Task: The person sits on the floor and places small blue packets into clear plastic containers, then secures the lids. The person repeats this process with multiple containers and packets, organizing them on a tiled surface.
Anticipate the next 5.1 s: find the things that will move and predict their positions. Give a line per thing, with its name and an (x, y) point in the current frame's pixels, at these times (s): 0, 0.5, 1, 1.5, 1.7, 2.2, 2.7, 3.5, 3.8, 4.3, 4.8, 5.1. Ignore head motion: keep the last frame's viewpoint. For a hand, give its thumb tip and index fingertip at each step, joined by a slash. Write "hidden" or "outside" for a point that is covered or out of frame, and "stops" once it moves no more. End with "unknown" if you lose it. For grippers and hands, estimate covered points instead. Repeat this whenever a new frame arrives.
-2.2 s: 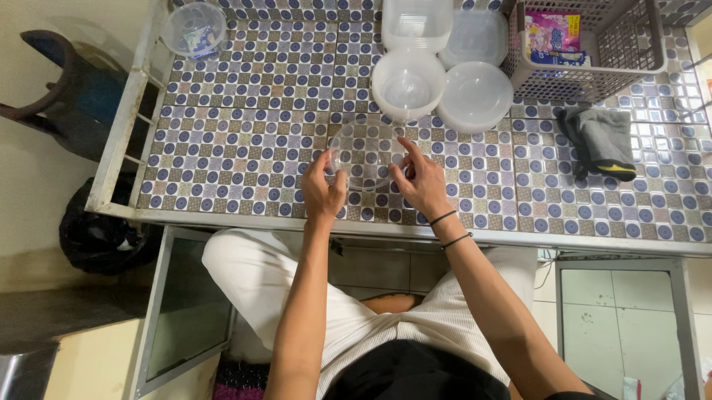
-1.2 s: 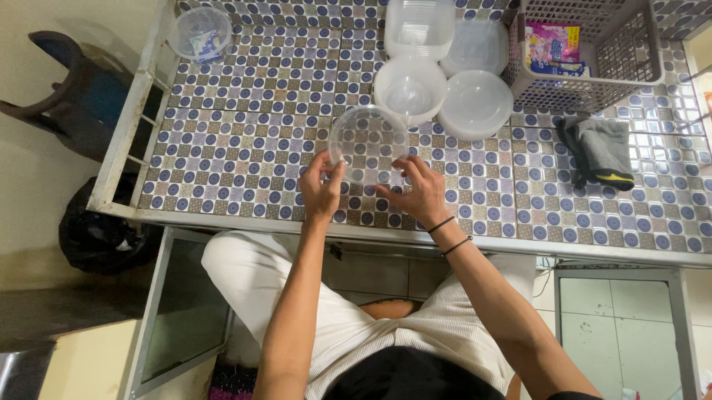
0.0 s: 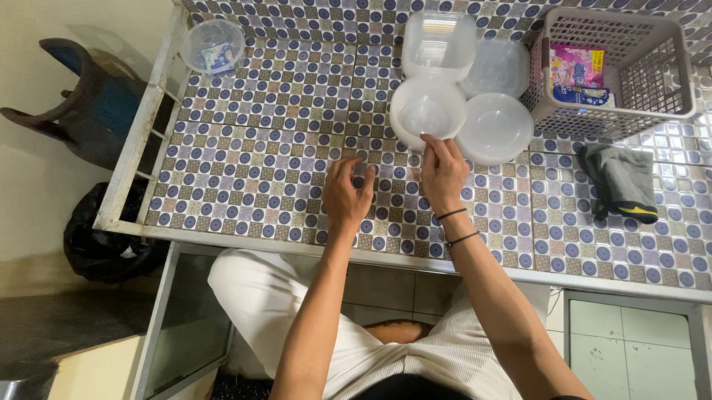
left hand: (370, 168)/(359, 161) (372, 168)/(361, 162) (369, 168)/(359, 161) (369, 168)/(360, 162) (369, 169)/(360, 163) (368, 169)/(361, 164) (368, 169)/(361, 163) (369, 169)/(361, 163) (348, 167)/(346, 160) (247, 124)/(233, 112) (224, 102)/(195, 80) (228, 101)/(196, 79)
right hand: (429, 143)/(424, 135) (392, 174)/(390, 164) (385, 180)/(384, 171) (383, 180)/(383, 175) (383, 180)/(382, 175) (382, 181)/(381, 176) (381, 183)/(380, 178) (380, 184)/(380, 180) (371, 182)/(371, 175) (271, 127)/(274, 108) (235, 95)/(230, 54) (233, 90)/(229, 57)

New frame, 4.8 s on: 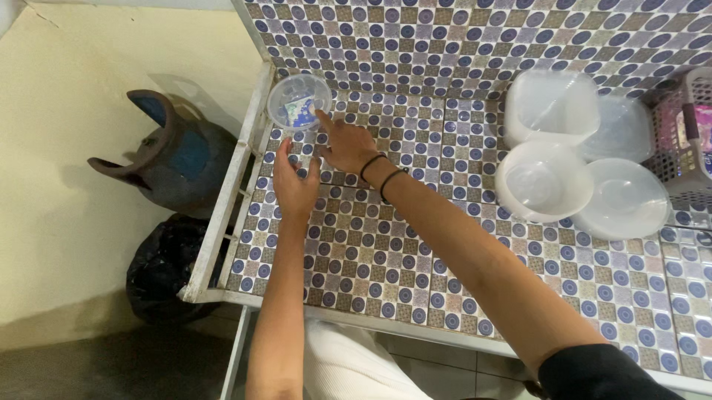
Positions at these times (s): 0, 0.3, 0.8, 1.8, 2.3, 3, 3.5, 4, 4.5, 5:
lidded clear container with blue packets: (299, 102) (302, 103) (308, 112) (504, 294) (510, 301) (511, 302) stops
left hand: (315, 162)/(287, 139) (317, 160)/(286, 136) (316, 167)/(286, 146) (481, 273)/(477, 250) (484, 273)/(483, 266) (481, 273)/(475, 262) (482, 273)/(474, 261) (484, 275)/(478, 266) stops
right hand: (323, 151)/(321, 111) (320, 146)/(318, 113) (325, 137)/(324, 128) (486, 234)/(491, 239) (485, 235)/(489, 246) (485, 236)/(490, 248) (488, 238)/(491, 245) (481, 234)/(495, 255) (475, 249)/(485, 258) (475, 248)/(486, 256)

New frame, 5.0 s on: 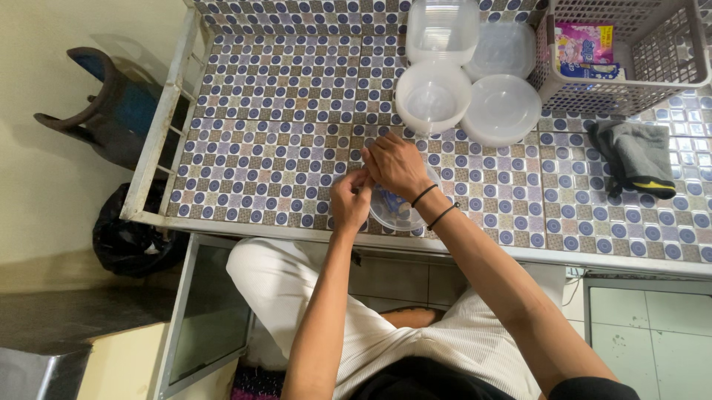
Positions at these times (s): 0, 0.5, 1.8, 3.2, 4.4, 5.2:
left hand: (372, 176)/(372, 171) (376, 182)/(372, 169) (376, 180)/(372, 169) (385, 184)/(371, 166) stops
right hand: (363, 150)/(377, 159) (380, 131)/(389, 147) (369, 149)/(380, 152) (379, 132)/(386, 141) (378, 137)/(385, 147) (365, 152)/(378, 162)

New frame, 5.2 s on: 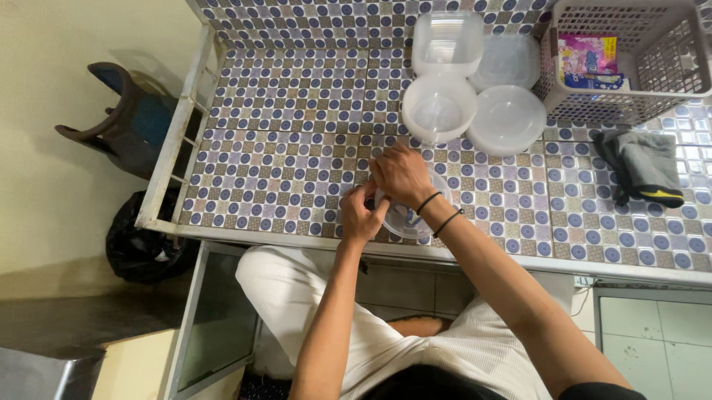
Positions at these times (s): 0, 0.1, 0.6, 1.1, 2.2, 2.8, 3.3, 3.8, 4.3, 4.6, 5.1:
right hand: (371, 162)/(384, 172) (370, 162)/(383, 170) (373, 160)/(386, 171) (378, 162)/(394, 157) (374, 170)/(393, 170) (374, 168)/(388, 172) (372, 171)/(387, 170) (377, 162)/(388, 167) (384, 151)/(393, 160) (381, 170)/(394, 169) (381, 172)/(391, 170)

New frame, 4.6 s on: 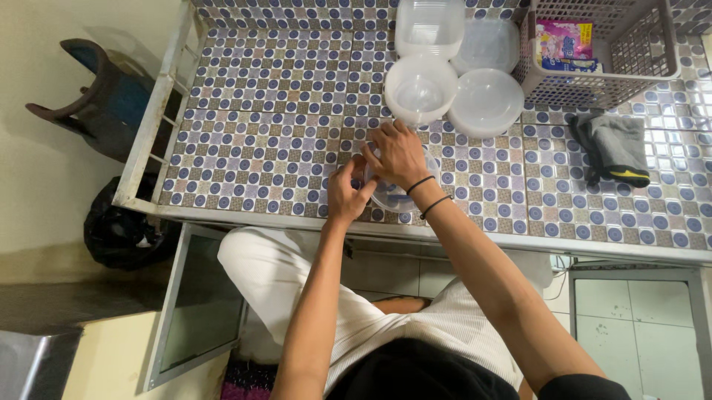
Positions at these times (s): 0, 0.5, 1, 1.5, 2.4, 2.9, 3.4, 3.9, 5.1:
left hand: (375, 178)/(368, 158) (380, 178)/(374, 166) (380, 178)/(376, 172) (383, 185)/(376, 174) (384, 185)/(372, 184) (383, 185)/(377, 176) (382, 182)/(371, 184) (382, 186)/(376, 168) (382, 181)/(373, 182)
right hand: (365, 148)/(377, 147) (364, 149)/(375, 149) (375, 139)/(385, 148) (366, 151)/(376, 151) (366, 149)/(378, 150) (377, 139)/(385, 146) (360, 174)/(381, 162) (359, 179)/(380, 161) (360, 168)/(387, 160)

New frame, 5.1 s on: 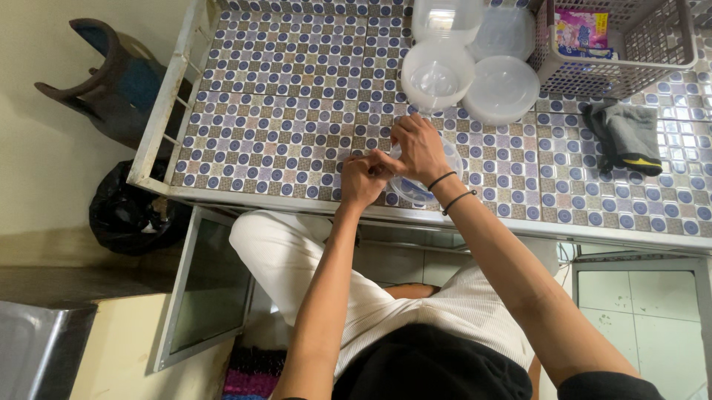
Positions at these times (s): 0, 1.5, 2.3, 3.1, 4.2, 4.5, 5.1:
right hand: (374, 153)/(399, 146) (384, 140)/(398, 145) (382, 142)/(393, 142) (387, 134)/(400, 142) stops

